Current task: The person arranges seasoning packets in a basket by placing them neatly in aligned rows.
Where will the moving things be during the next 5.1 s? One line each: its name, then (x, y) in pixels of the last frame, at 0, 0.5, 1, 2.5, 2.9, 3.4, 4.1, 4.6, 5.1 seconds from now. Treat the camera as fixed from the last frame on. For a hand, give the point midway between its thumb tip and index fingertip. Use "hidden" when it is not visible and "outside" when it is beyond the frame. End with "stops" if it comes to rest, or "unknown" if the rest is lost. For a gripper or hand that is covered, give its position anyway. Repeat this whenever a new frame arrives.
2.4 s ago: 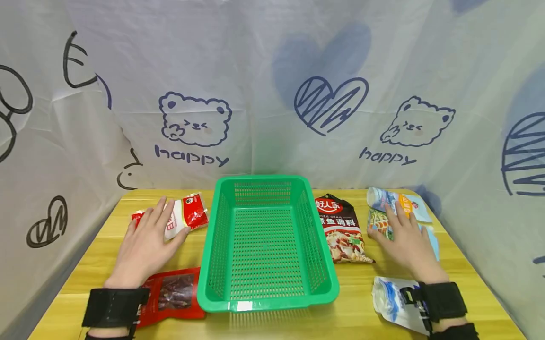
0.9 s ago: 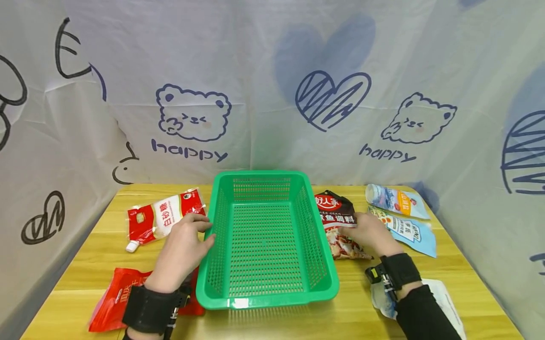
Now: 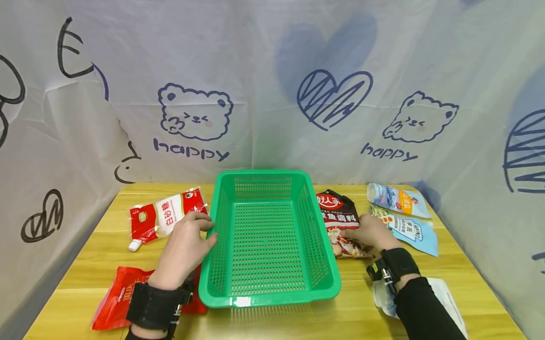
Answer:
dark red fish seasoning packet: (340, 224) (341, 223) (342, 223) (349, 212) (355, 209) (359, 204) (369, 188) (373, 179) (364, 172)
right hand: (342, 228) (345, 228) (347, 229) (361, 213) (365, 212) (367, 210) (375, 200) (377, 194) (367, 191)

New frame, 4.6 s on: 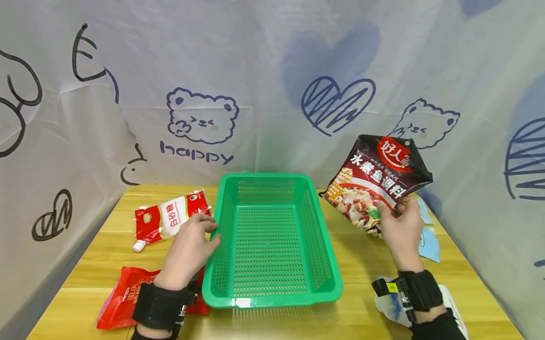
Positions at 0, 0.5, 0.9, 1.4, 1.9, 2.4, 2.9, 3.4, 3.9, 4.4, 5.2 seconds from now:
dark red fish seasoning packet: (375, 183) (367, 176) (349, 177) (327, 187) (309, 199) (295, 211) (285, 215) (283, 211) (280, 211) (274, 211) (270, 192)
left hand: (219, 228) (219, 228) (219, 228) (221, 229) (228, 219) (243, 219) (249, 220) (248, 224) (245, 225) (245, 225) (223, 220)
right hand: (379, 199) (369, 195) (354, 197) (337, 205) (322, 215) (309, 225) (301, 230) (304, 224) (314, 200) (306, 195) (302, 176)

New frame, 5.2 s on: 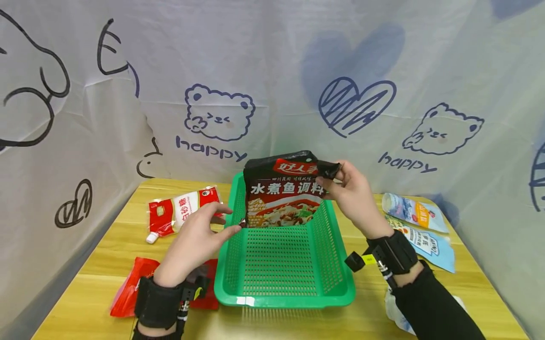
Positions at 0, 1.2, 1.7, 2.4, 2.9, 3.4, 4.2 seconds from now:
dark red fish seasoning packet: (285, 192) (280, 179) stops
left hand: (236, 217) (232, 229) stops
right hand: (317, 177) (300, 167) (300, 169) (303, 163) (317, 160) (334, 179) (326, 210)

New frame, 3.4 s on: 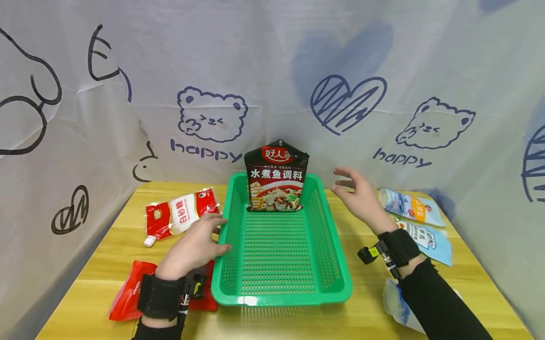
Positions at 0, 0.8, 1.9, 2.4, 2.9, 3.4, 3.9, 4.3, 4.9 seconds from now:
red and white spouted sugar pouch: (182, 212) (182, 212) (182, 212) (182, 212) (182, 212) (206, 204) stops
left hand: (230, 231) (229, 229) (227, 220) (213, 193) (206, 192) (208, 205) (205, 207) (207, 206) (206, 202)
right hand: (329, 177) (322, 208) stops

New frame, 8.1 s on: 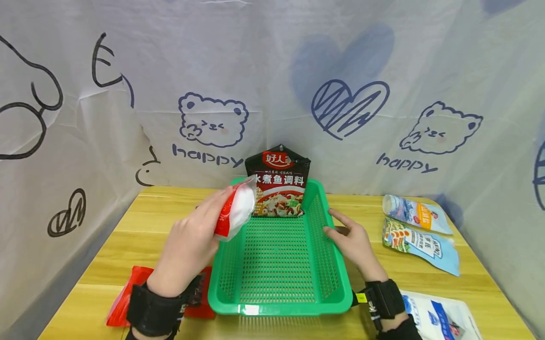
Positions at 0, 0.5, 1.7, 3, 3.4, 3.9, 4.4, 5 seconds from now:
red and white spouted sugar pouch: (232, 212) (257, 229) (267, 250) (266, 241) (270, 237) (285, 226) (281, 227) (275, 233)
left hand: (221, 207) (251, 218) (285, 243) (291, 249) (286, 244) (256, 218) (242, 209) (244, 207)
right hand: (323, 215) (340, 208) (300, 225) (298, 231) (302, 226) (318, 216) (320, 215) (302, 222)

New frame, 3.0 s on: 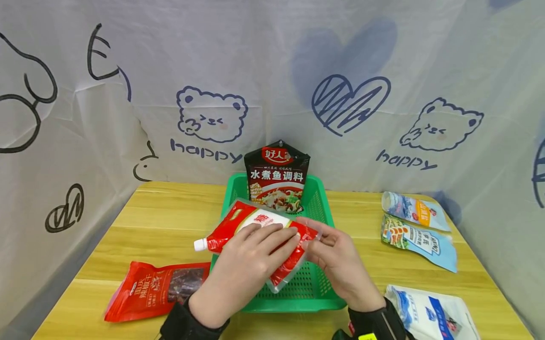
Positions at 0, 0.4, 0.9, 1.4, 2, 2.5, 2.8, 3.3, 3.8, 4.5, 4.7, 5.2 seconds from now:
red and white spouted sugar pouch: (265, 238) (269, 234) (284, 223) (280, 224) (274, 230) (276, 243) (280, 255) (282, 254) (287, 237) (288, 231) stops
left hand: (290, 246) (285, 240) (254, 215) (241, 206) (243, 203) (253, 210) (266, 219) (264, 216) (244, 199) (274, 227) (274, 228) (269, 228)
right hand: (297, 227) (301, 223) (317, 213) (319, 212) (301, 219) (293, 226) (292, 231) (296, 231) (306, 220) (304, 222) (304, 223) (307, 216)

